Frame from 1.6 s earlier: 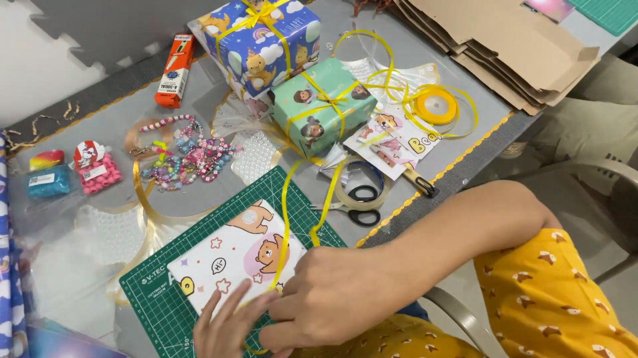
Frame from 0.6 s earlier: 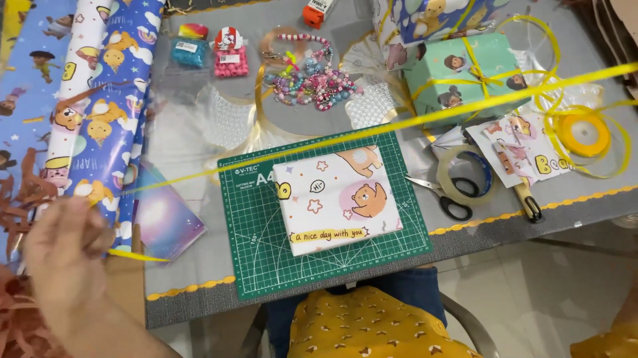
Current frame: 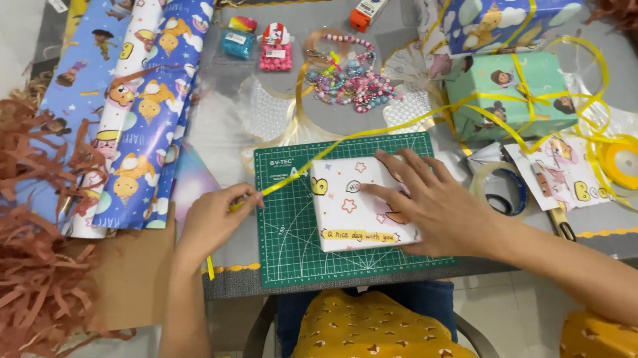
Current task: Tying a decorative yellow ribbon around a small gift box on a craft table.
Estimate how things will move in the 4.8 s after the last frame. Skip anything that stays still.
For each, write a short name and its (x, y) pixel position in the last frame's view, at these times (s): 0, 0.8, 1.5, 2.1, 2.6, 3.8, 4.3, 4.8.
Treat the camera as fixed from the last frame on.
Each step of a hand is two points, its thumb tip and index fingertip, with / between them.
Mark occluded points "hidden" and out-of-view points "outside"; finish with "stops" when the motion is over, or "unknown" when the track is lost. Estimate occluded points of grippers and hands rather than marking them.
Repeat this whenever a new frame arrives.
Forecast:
white bear-print gift box: (366, 204) (317, 203) (313, 199) (340, 226) (353, 214) (350, 224) (356, 234) (366, 222)
cut length of yellow ribbon: (344, 140) (377, 131) (431, 144) (409, 227) (476, 196) (428, 179) (447, 178) (432, 208)
left hand: (258, 196)/(258, 213) (231, 230)/(237, 251) (301, 215)/(304, 222) (332, 242)/(343, 230) (338, 232)/(335, 232) (358, 213)/(357, 213) (359, 224)/(360, 225) (367, 218)/(370, 217)
right hand: (405, 264)/(367, 186) (369, 234)/(313, 170) (379, 178)/(372, 165) (437, 228)/(423, 224) (540, 189)/(526, 184) unknown

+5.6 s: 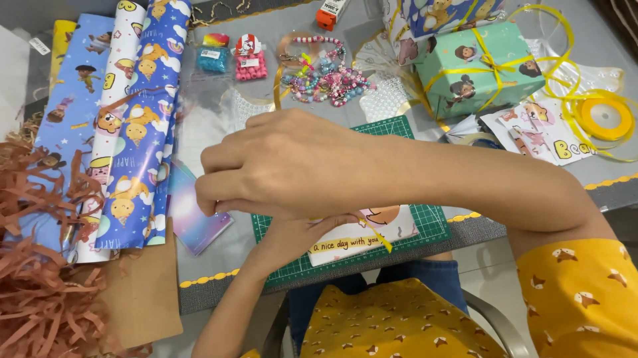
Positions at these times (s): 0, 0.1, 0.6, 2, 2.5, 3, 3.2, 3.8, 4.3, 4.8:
cut length of yellow ribbon: (375, 232) (378, 229) (359, 195) (348, 185) (338, 189) (339, 193) (341, 195) (346, 197) (343, 198) (337, 190)
left hand: (352, 212)/(360, 212) (354, 211)/(363, 211) (355, 206)/(356, 202) (349, 196)/(331, 177) (353, 202)/(337, 178) (353, 201)/(350, 185) (352, 200)/(340, 182) (352, 203)/(348, 190) (348, 202)/(346, 191) (350, 201)/(345, 178)
right hand: (210, 199)/(218, 197) (208, 192)/(219, 193) (302, 100)/(317, 78) (370, 188)/(374, 181) (355, 196)/(352, 192) (360, 199)/(359, 196) (360, 205)/(359, 204) (360, 197)/(362, 201) (360, 201)/(361, 198) (356, 179)/(346, 159)

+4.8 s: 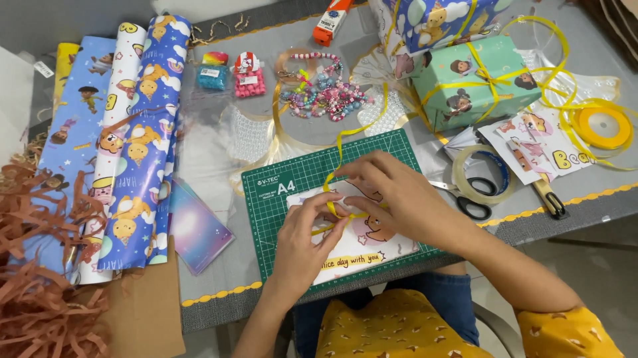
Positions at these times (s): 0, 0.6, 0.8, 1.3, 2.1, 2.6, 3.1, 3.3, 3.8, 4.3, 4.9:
cut length of yellow ribbon: (334, 211) (335, 213) (341, 209) (342, 209) (343, 216) (343, 215) (346, 216) (350, 217) (334, 215) (328, 211) (332, 193)
left hand: (347, 221)/(342, 199) (329, 221)/(316, 210) (330, 219)/(325, 217) (339, 216)/(337, 214) (340, 220)/(337, 219) (340, 216)/(336, 217) (343, 223)/(336, 224) (332, 220)/(339, 221) (332, 215)/(342, 217) (330, 215)/(335, 213) (327, 205)/(332, 197)
right hand: (353, 199)/(342, 180) (361, 213)/(360, 209) (366, 207)/(362, 205) (360, 212)/(358, 206) (354, 217)/(352, 214) (354, 211)/(352, 205) (353, 210)/(353, 198) (352, 210)/(349, 195) (341, 212)/(327, 198) (329, 205)/(337, 192) (340, 205)/(349, 186)

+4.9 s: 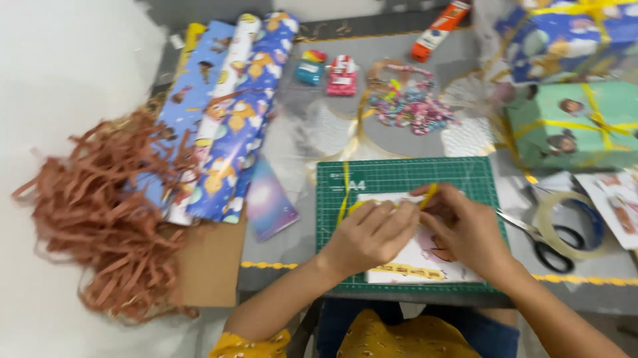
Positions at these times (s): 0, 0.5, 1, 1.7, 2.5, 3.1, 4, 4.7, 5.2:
cut length of yellow ribbon: (409, 205) (401, 217) (393, 231) (396, 215) (433, 181) (394, 208) (381, 224) (387, 220) (399, 223)
left hand: (408, 214)/(412, 208) (398, 221)/(402, 212) (384, 230)/(384, 223) (397, 233)/(393, 230) (385, 233)/(386, 231) (388, 237)/(393, 231) (394, 228)/(386, 222) (404, 228)/(399, 216) (407, 229)/(401, 225)
right hand: (409, 219)/(423, 203) (410, 222)/(425, 190) (419, 237)/(423, 219) (422, 227)/(420, 224) (524, 202)/(524, 199) (400, 217)/(397, 210) (397, 234)/(395, 227) (406, 226)/(403, 218) (417, 236)/(417, 221)

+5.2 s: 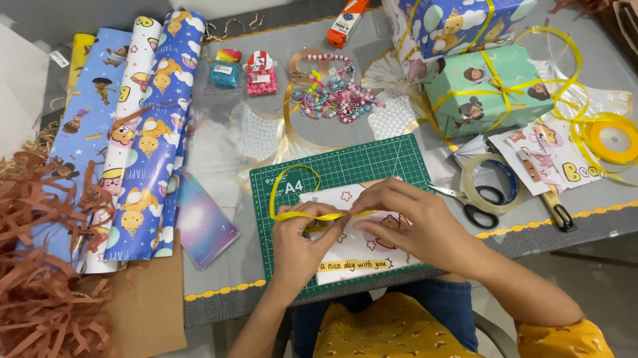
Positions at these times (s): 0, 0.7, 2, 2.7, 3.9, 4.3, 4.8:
white bear-print gift box: (359, 229) (359, 229) (359, 229) (359, 229) (359, 229) (373, 224) (364, 230)
cut length of yellow ribbon: (337, 216) (338, 228) (348, 220) (365, 239) (377, 250) (377, 251) (336, 231)
left hand: (348, 219)/(342, 216) (343, 220)/(345, 220) (353, 220)/(347, 207) (361, 208)/(352, 209) (365, 202)/(359, 202) (363, 203)/(359, 203) (341, 214)/(335, 218)
right hand: (355, 226)/(351, 211) (365, 210)/(362, 202) (355, 233)/(350, 233) (370, 272)/(361, 270) (403, 298)/(383, 291) (386, 302)/(384, 299) (393, 278)/(393, 278)

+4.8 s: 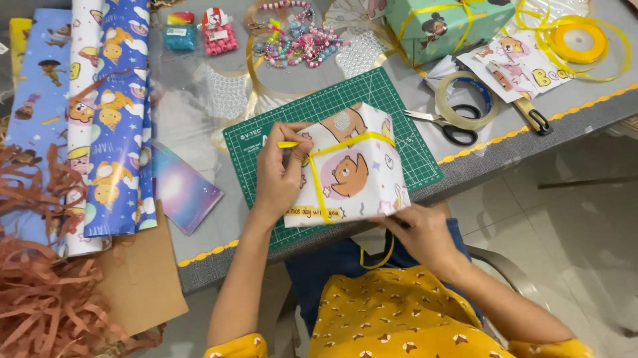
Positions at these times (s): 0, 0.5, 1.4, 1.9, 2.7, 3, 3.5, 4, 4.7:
white bear-print gift box: (344, 167) (344, 174) (319, 147) (323, 146) (320, 137) stops
cut length of yellow ribbon: (315, 169) (326, 164) (341, 161) (341, 154) (342, 153) (338, 152) (344, 149) (340, 158) (343, 142)
left hand: (313, 142)/(308, 149) (320, 142)/(316, 148) (348, 148)/(347, 151) (347, 155)/(354, 151) (344, 154)/(349, 150) (343, 150)/(342, 137) (355, 152)/(346, 138) (338, 149)/(329, 131) (349, 151)/(339, 133)
right hand: (381, 212)/(382, 212) (344, 106)/(343, 104) (377, 162)/(371, 158) (371, 148)/(357, 142) (358, 160)/(360, 147) (354, 157)/(351, 147) (347, 153)/(354, 149) (356, 140)/(350, 152) (352, 124)/(353, 134)

